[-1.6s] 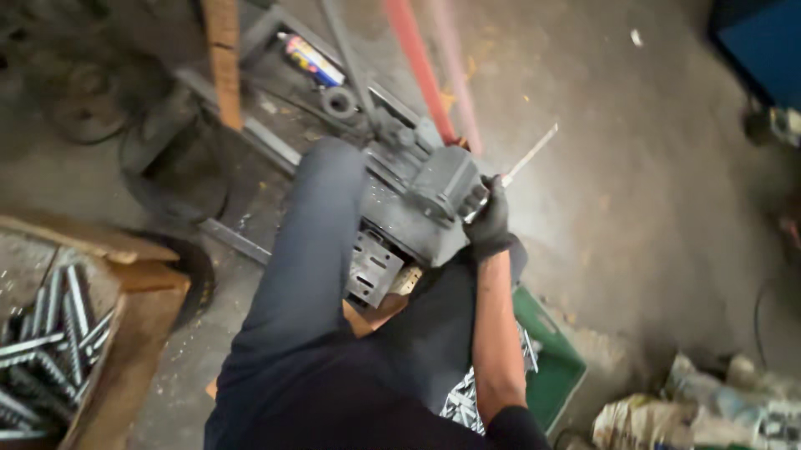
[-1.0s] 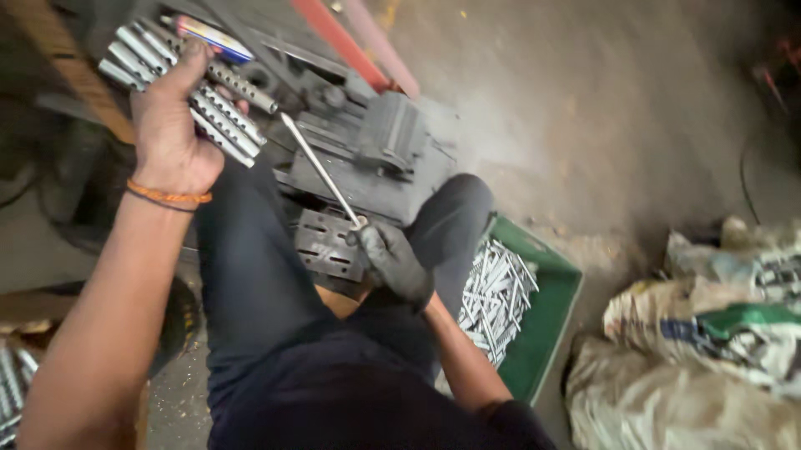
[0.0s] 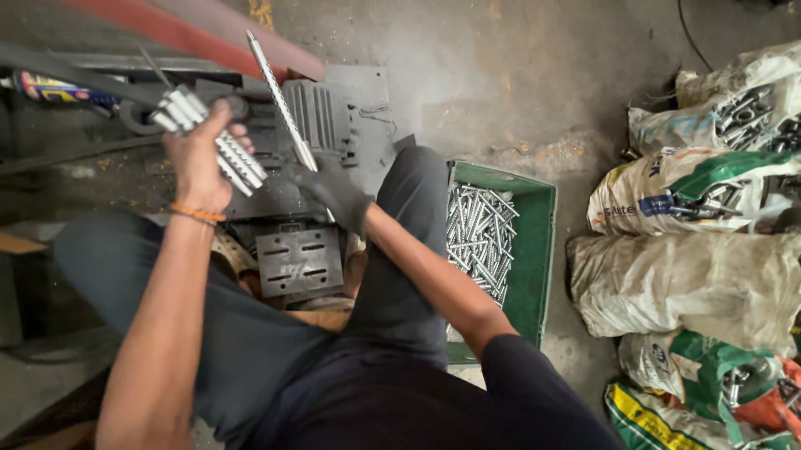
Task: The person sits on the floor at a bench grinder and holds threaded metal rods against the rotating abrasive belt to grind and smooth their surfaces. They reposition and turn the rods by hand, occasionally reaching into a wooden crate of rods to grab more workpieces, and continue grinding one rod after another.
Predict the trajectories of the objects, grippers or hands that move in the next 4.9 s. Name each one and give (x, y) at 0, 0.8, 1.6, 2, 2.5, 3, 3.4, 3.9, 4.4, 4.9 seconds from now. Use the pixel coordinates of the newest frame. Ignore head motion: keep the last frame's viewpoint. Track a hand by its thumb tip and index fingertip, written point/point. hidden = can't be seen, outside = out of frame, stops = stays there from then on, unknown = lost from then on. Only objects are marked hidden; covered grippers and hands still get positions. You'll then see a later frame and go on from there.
steel mandrel rod with handle: (304, 153) (265, 125) (264, 127) (260, 121) (254, 115) (256, 104) (250, 90) (242, 74) (238, 63) (228, 52)
bunch of perforated metal tubes: (210, 138) (171, 147) (164, 152) (163, 151) (161, 149) (159, 144) (162, 140) (161, 142) stops
perforated metal tube: (278, 95) (250, 69) (250, 71) (247, 64) (240, 55) (242, 47) (238, 34) (231, 26) (230, 23) (222, 17)
left hand: (223, 102)/(222, 111) (166, 108)/(173, 124) (163, 116)/(166, 128) (160, 114)/(163, 127) (159, 112)/(160, 126) (156, 107)/(158, 118) (160, 103)/(160, 114) (160, 105)/(161, 115) (157, 108)/(158, 120) (156, 111)/(160, 127)
right hand: (290, 175)/(291, 172) (245, 132)/(256, 138) (252, 145)/(260, 153) (237, 133)/(252, 146) (236, 128)/(248, 143) (237, 124)/(247, 134) (235, 109)/(246, 119) (217, 91)/(213, 89) (213, 73)/(222, 88) (205, 67)/(207, 82)

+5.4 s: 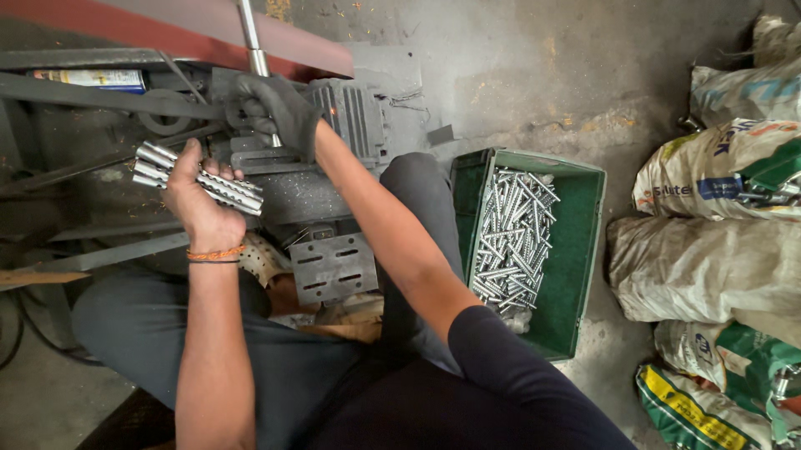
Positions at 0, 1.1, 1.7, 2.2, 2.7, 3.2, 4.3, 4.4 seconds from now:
steel mandrel rod with handle: (258, 61) (259, 66) (258, 81) (267, 102) (287, 111) (316, 173) (331, 202) (330, 201)
bunch of perforated metal tubes: (198, 179) (202, 178) (210, 173) (214, 167) (183, 133) (241, 166) (179, 177) (182, 180)
perforated metal tube: (249, 22) (252, 21) (242, 19) (246, 34) (249, 56) (199, 127) (142, 127) (148, 128)
left hand: (191, 142)/(197, 160) (206, 141)/(200, 159) (215, 139)/(204, 153) (225, 136)/(210, 144) (220, 130)/(195, 127) (244, 149)/(232, 137) (118, 117)/(163, 138) (127, 117)/(170, 134)
right hand: (236, 76)/(249, 98) (232, 73)/(235, 87) (235, 98)/(237, 114) (242, 116)/(252, 137) (271, 135)/(285, 146) (329, 205)/(331, 186) (353, 241)/(360, 242) (354, 240)/(362, 242)

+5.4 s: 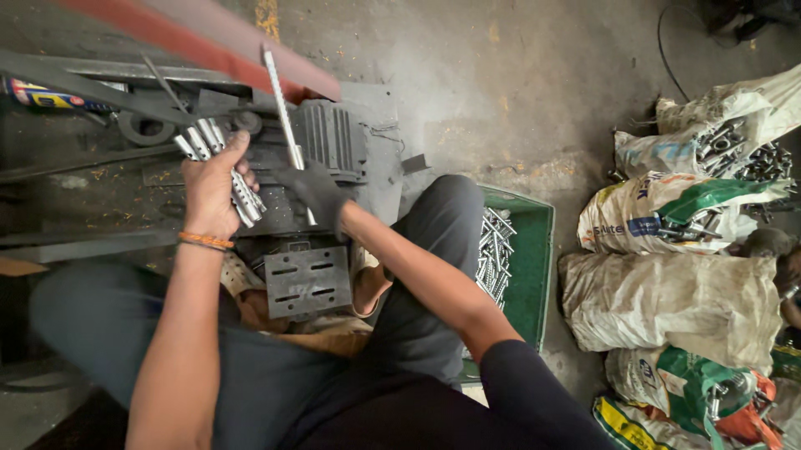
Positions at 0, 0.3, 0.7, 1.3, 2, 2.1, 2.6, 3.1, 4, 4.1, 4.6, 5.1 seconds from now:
steel mandrel rod with handle: (295, 155) (285, 150) (278, 144) (265, 126) (270, 88) (268, 86) (268, 74) (269, 78) (467, 147) (506, 196) (450, 207) (316, 228)
bunch of perforated metal tubes: (223, 170) (210, 168) (209, 168) (195, 164) (194, 161) (194, 160) (196, 160) (199, 162) (192, 148) (192, 148) (202, 141) (189, 148)
perforated metal tube: (279, 98) (275, 91) (271, 85) (259, 66) (264, 40) (262, 37) (268, 31) (268, 37) (511, 110) (535, 181) hidden hidden
left hand: (244, 134)/(240, 143) (227, 130)/(219, 142) (228, 130)/(220, 144) (211, 125)/(203, 144) (208, 120)/(202, 135) (209, 120)/(203, 135) (210, 120)/(204, 135) (206, 123)/(202, 137) (188, 122)/(191, 119) (192, 121)/(191, 116) (179, 99)/(195, 110) (168, 97)/(190, 111)
right hand: (275, 171)/(288, 184) (262, 163)/(273, 178) (256, 162)/(260, 176) (235, 140)/(238, 158) (236, 99)/(240, 111) (236, 98)/(241, 111) (239, 86)/(233, 96) (242, 88)/(240, 101) (436, 141)/(441, 176) (492, 180)/(492, 213) (435, 252)/(428, 265) (333, 269)/(332, 264)

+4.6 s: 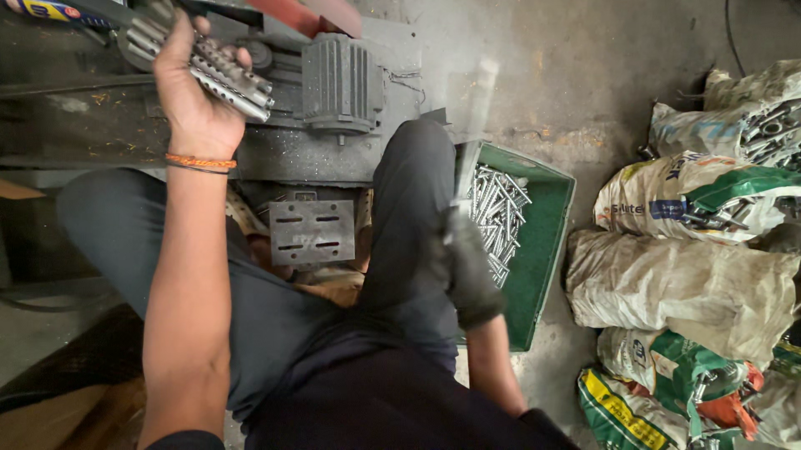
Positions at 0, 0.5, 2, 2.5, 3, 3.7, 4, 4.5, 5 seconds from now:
steel mandrel rod with handle: (467, 169) (322, 177) (299, 79) (300, 83) (299, 86) (294, 81) (292, 82) (291, 79) (288, 70)
bunch of perforated metal tubes: (203, 69) (187, 75) (220, 83) (227, 96) (266, 122) (262, 120) (262, 122) (259, 119) (253, 114)
perforated metal tube: hidden (201, 49) (281, 6) (292, 14) (290, 18) (286, 13) (285, 13) (285, 7) (284, 0)
left hand: (176, 16)/(195, 31) (163, 11)/(189, 31) (227, 33)/(238, 58) (252, 65)/(242, 76) (294, 86)/(285, 100) (293, 92)/(286, 99) (292, 90)/(288, 93) (289, 88)/(285, 94) (282, 78)/(276, 86)
right hand: (446, 215)/(436, 228) (337, 223)/(337, 217) (273, 86)/(283, 93) (278, 89)/(286, 100) (278, 98)/(281, 109) (270, 99)/(272, 114) (270, 98)/(272, 113) (269, 92)/(269, 106) (261, 83)/(262, 96)

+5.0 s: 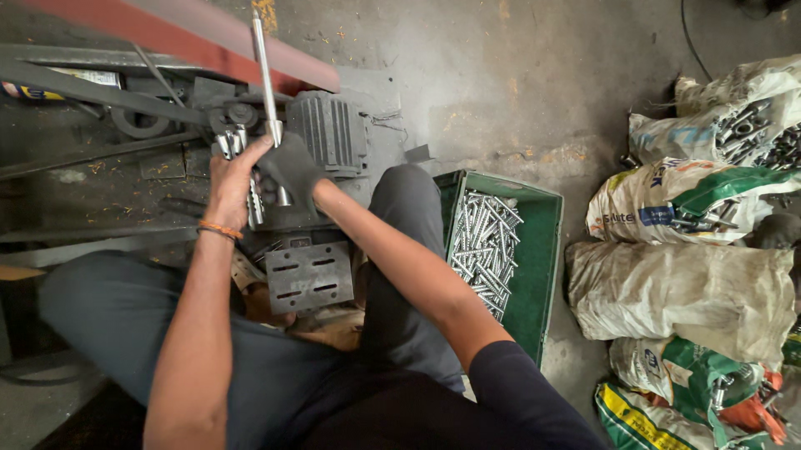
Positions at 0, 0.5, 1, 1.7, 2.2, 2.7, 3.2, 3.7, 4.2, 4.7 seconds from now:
steel mandrel rod with handle: (274, 130) (266, 111) (257, 99) (260, 81) (264, 71) (266, 71) (264, 70) (259, 67) (257, 68) (254, 90)
bunch of perforated metal tubes: (243, 175) (239, 162) (230, 153) (217, 153) (214, 153) (207, 158) stops
perforated metal tube: (265, 69) (254, 49) (245, 40) (253, 27) (259, 26) (265, 30) (262, 26) (257, 20) (254, 18) (247, 28)
left hand: (269, 138)/(263, 146) (253, 119)/(255, 136) (240, 106)/(241, 116) (223, 101)/(227, 129) (218, 103)/(233, 126) (212, 109)/(214, 127) (220, 116)/(219, 135) stops
right hand: (249, 145)/(251, 157) (243, 125)/(248, 142) (231, 111)/(234, 126) (228, 98)/(229, 111) (232, 75)/(229, 93) (238, 76)/(241, 91) (232, 73)/(240, 91) (227, 65)/(217, 78) (221, 68)/(217, 84) (221, 95)/(227, 113)

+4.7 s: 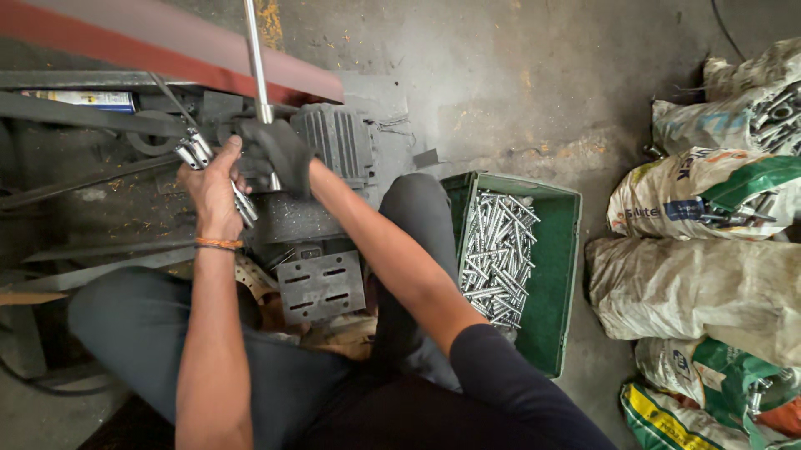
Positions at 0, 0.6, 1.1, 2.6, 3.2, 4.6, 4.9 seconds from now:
steel mandrel rod with handle: (264, 112) (285, 143) (295, 164) (309, 233) (318, 209) (286, 163) (282, 165)
bunch of perforated metal tubes: (218, 177) (214, 173) (233, 145) (181, 179) (261, 188) (261, 211) (257, 211)
perforated metal tube: (255, 51) (271, 83) (249, 107) (181, 147) (284, 148) (266, 101) (266, 102)
left hand: (236, 138)/(227, 156) (233, 135)/(220, 147) (226, 145)/(223, 117) (143, 124)/(178, 140) (294, 157)/(287, 166) (281, 176)/(282, 183) (277, 177)/(278, 179)
right hand: (232, 120)/(238, 138) (263, 156)/(272, 170) (285, 191)/(294, 191) (346, 266)/(347, 287) (302, 229)/(303, 231) (266, 177)/(267, 185) (264, 183)/(262, 187)

